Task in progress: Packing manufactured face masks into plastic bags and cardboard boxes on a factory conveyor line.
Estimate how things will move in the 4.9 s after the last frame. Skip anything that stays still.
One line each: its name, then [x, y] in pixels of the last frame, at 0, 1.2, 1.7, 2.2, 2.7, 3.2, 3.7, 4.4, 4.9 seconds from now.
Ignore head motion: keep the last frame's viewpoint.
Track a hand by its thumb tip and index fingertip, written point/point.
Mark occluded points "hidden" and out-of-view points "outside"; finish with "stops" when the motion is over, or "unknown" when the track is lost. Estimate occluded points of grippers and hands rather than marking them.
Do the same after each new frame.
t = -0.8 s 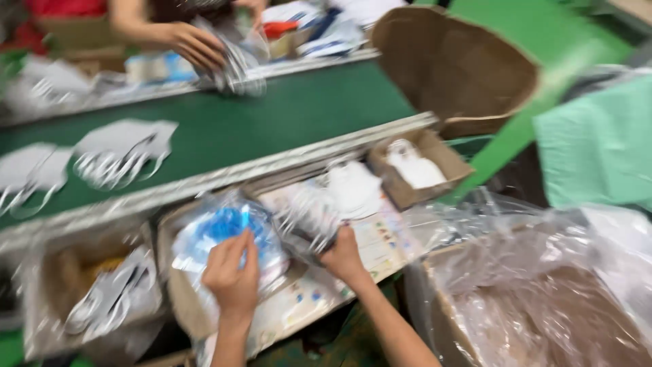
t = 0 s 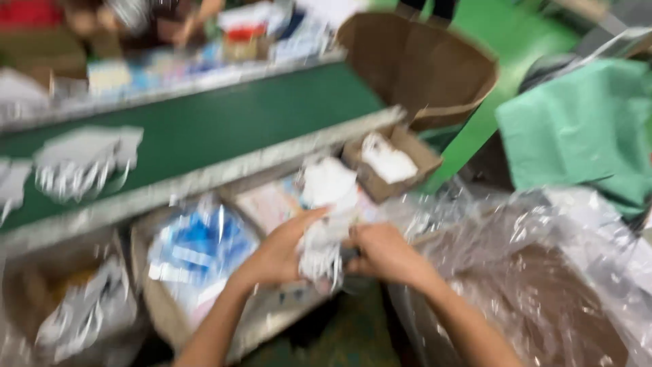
stack of grey face masks: [324, 250] [358, 301] [371, 315] [365, 284] [365, 298] [343, 276] [339, 218] [343, 209] [384, 162]
clear plastic bag: [326, 243] [358, 290] [371, 303] [363, 279] [365, 289] [344, 271] [337, 213] [344, 204] [387, 163]
stack of grey face masks: [88, 160] [88, 160] [88, 160] [88, 160] [88, 160] [88, 160] [88, 160] [187, 124] [284, 223]
left hand: [319, 276]/[324, 218] [353, 281]/[356, 249] [366, 293]/[369, 249] [357, 270]/[348, 230] [339, 265]/[347, 239] [301, 229]/[303, 235] [213, 138]/[199, 128] [184, 127]/[178, 113] [275, 222]/[266, 209]
right hand: [355, 273]/[349, 253] [372, 279]/[371, 267] [380, 247]/[383, 241] [490, 261]/[495, 253] [403, 269]/[390, 253] [385, 234]/[385, 241] [353, 189]/[356, 179] [370, 185]/[369, 178] [379, 176]/[382, 155]

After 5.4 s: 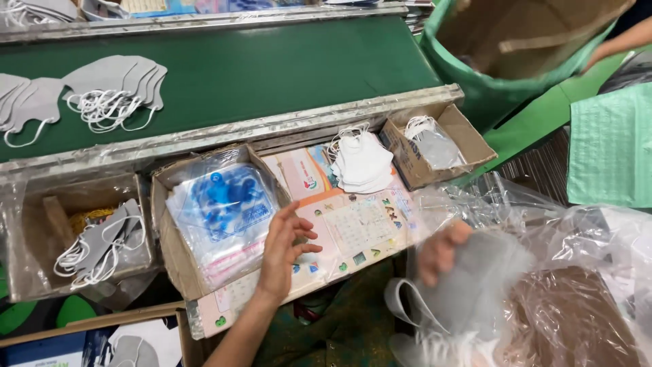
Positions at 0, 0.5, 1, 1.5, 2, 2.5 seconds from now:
stack of grey face masks: [469, 291] [338, 219] [345, 246] [348, 228] [357, 231] [328, 204]
clear plastic bag: hidden hidden hidden [217, 214] [217, 214] [265, 218]
left hand: [300, 228]/[304, 203] [344, 245]/[337, 222] [347, 262]/[342, 237] [271, 198]/[271, 194] [238, 194]/[237, 193] [270, 230]/[268, 231]
right hand: [399, 222]/[404, 190] [359, 238]/[389, 202] [350, 251]/[347, 226] [339, 245]/[345, 224] [346, 247]/[351, 226] [320, 233]/[328, 223]

